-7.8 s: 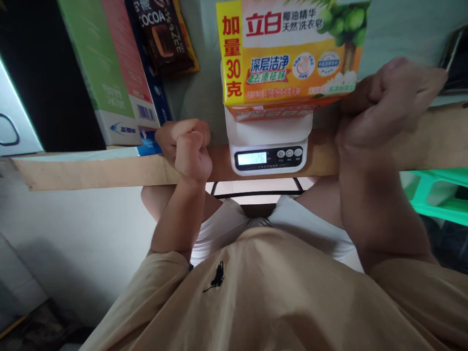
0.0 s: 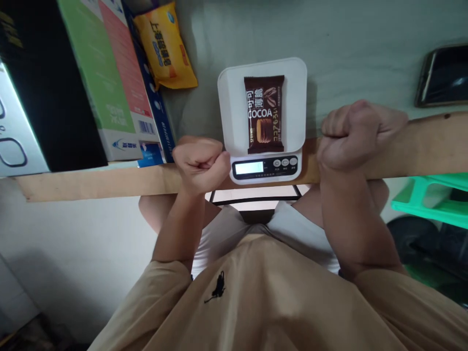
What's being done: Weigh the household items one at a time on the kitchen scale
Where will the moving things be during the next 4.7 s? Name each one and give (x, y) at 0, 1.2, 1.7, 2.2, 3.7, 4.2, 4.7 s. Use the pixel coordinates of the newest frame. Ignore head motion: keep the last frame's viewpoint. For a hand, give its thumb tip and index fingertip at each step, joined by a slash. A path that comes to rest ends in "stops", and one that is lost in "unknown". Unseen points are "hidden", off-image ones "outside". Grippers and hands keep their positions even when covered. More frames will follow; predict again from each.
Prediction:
brown cocoa snack packet: (264, 115) (264, 115) (265, 112) (277, 112) hidden hidden hidden
left hand: (232, 154)/(196, 166) (227, 159)/(193, 168) (226, 160)/(194, 168) (230, 161)/(199, 169) (224, 158)/(193, 169) (224, 157)/(190, 168) (216, 157)/(183, 169)
right hand: (353, 107)/(351, 141) (238, 156)/(241, 131) (252, 138)/(250, 124) (256, 133)/(272, 132) unknown

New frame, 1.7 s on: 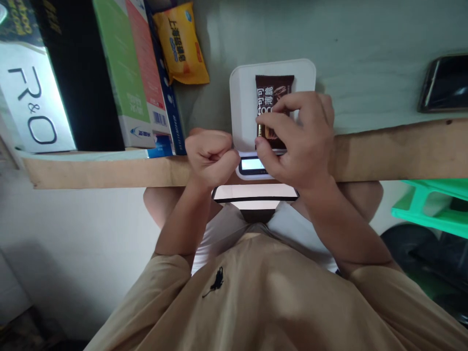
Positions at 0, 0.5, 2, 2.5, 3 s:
brown cocoa snack packet: (274, 110) (285, 111) hidden hidden hidden
left hand: (234, 155)/(204, 160) (238, 156)/(208, 161) (232, 152)/(202, 160) (232, 151)/(200, 159) (224, 151)/(194, 160)
right hand: (261, 134)/(259, 121) (263, 131)/(279, 130) unknown

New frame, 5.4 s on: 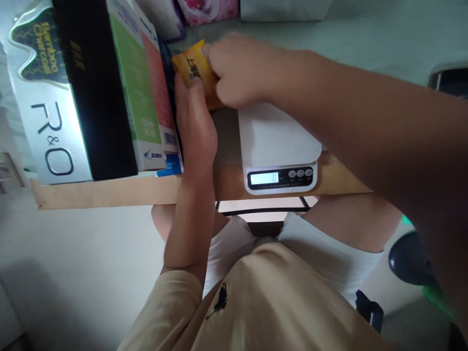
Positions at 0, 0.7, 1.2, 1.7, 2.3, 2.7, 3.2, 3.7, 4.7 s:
yellow soap packet: (197, 73) (197, 75) (188, 59) (302, 119) (285, 127) stops
left hand: (184, 77)/(181, 69) (182, 83)/(178, 65) (177, 96)/(172, 45) (325, 194)/(322, 99) unknown
right hand: (222, 91)/(214, 78) (222, 89)/(215, 81) (213, 78)/(204, 60) (311, 165)/(298, 127) (342, 136)/(315, 111) (339, 103)/(348, 135) (328, 102)/(346, 133) (328, 104)/(346, 134) (328, 107)/(348, 134)

